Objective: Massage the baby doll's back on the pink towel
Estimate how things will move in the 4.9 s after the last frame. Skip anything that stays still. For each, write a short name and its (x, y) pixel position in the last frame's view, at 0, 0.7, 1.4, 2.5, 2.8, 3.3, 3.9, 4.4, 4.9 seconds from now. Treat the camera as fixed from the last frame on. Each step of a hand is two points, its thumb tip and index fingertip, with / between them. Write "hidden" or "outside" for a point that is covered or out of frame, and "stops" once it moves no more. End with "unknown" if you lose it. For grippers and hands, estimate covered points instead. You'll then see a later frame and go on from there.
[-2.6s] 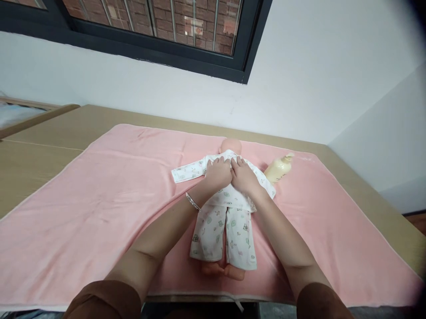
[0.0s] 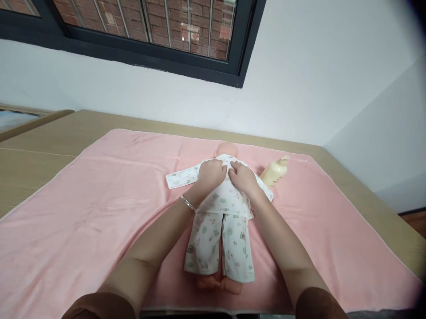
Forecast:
left hand: (224, 166)/(222, 168) (225, 167)/(222, 158) (226, 167)/(222, 159) (224, 169)/(223, 161) (224, 172)/(225, 168) (220, 172)/(222, 174) (220, 172)/(221, 175) (223, 171)/(222, 174) (221, 172)/(221, 171)

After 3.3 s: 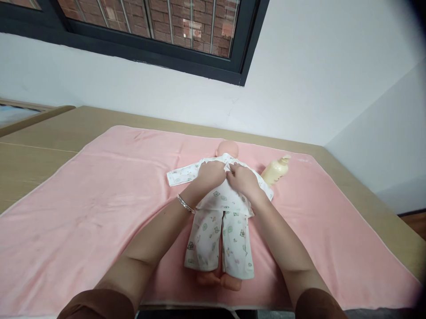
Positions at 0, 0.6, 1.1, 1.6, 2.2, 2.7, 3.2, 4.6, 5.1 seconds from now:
left hand: (221, 170)/(223, 172) (221, 170)/(222, 173) (224, 170)/(223, 172) (222, 170)/(221, 169) (223, 166)/(224, 157) (223, 165)/(223, 158) (224, 166)/(224, 157) (221, 165)/(221, 164) (222, 168)/(224, 165)
right hand: (230, 171)/(227, 169) (229, 171)/(226, 168) (230, 170)/(228, 168) (228, 170)/(224, 165) (229, 167)/(229, 158) (230, 167)/(230, 159) (230, 167)/(231, 157) (229, 169)/(229, 160) (229, 170)/(227, 165)

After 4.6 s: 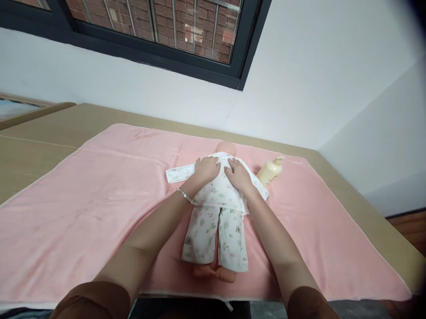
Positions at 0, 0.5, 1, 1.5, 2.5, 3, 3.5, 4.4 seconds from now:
left hand: (219, 164)/(219, 163) (220, 167)/(221, 164) (218, 170)/(218, 173) (220, 166)/(220, 160) (220, 166)/(218, 157) (219, 166)/(219, 157) (244, 167)/(250, 160) (265, 169)/(270, 170)
right hand: (226, 168)/(227, 160) (226, 169)/(224, 164) (226, 171)/(223, 169) (228, 168)/(226, 159) stops

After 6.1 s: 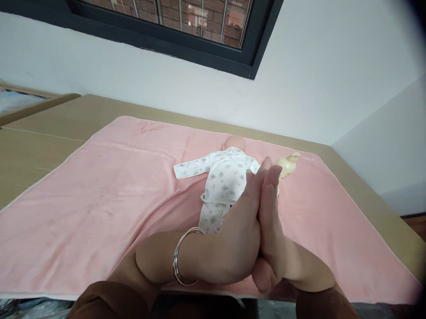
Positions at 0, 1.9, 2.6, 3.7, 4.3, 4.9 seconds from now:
right hand: (241, 292)/(276, 193) (223, 222)/(245, 165) (232, 182)/(221, 161) (236, 165)/(232, 158) (234, 164)/(230, 158) (238, 163)/(235, 156)

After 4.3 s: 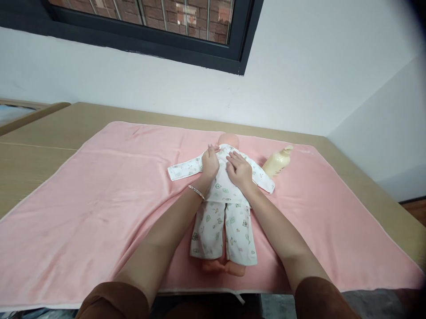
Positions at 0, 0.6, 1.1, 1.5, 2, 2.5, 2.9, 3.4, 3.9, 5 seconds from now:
left hand: (208, 143)/(220, 148) (217, 147)/(223, 151) (224, 156)/(223, 150) (224, 156)/(222, 149) (223, 159)/(224, 160) (225, 159)/(226, 161) (226, 159)/(224, 158) (225, 160)/(223, 156) (226, 162)/(223, 154) (226, 161)/(221, 151)
right hand: (228, 163)/(224, 156) (232, 161)/(229, 154) (230, 158)/(233, 151) (231, 158)/(230, 150) (233, 161)/(229, 158) (232, 161)/(229, 156) (233, 160)/(232, 154) stops

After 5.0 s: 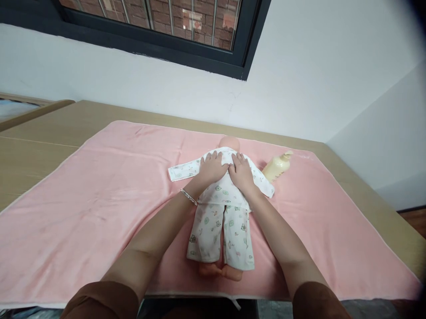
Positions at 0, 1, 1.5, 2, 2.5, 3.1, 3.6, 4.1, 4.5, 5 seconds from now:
left hand: (227, 164)/(222, 153) (226, 164)/(222, 153) (226, 164)/(223, 154) (225, 163)/(223, 154) (226, 164)/(224, 154) (225, 163)/(223, 154) (225, 165)/(228, 166) (224, 166)/(228, 168) (225, 167)/(226, 162) (226, 166)/(223, 158)
right hand: (232, 164)/(233, 155) (232, 164)/(232, 155) (233, 165)/(232, 155) (232, 164)/(233, 155) (233, 164)/(233, 157) (232, 165)/(232, 155) (231, 167)/(229, 161) (231, 168)/(227, 161) (232, 166)/(230, 157) (232, 164)/(232, 155)

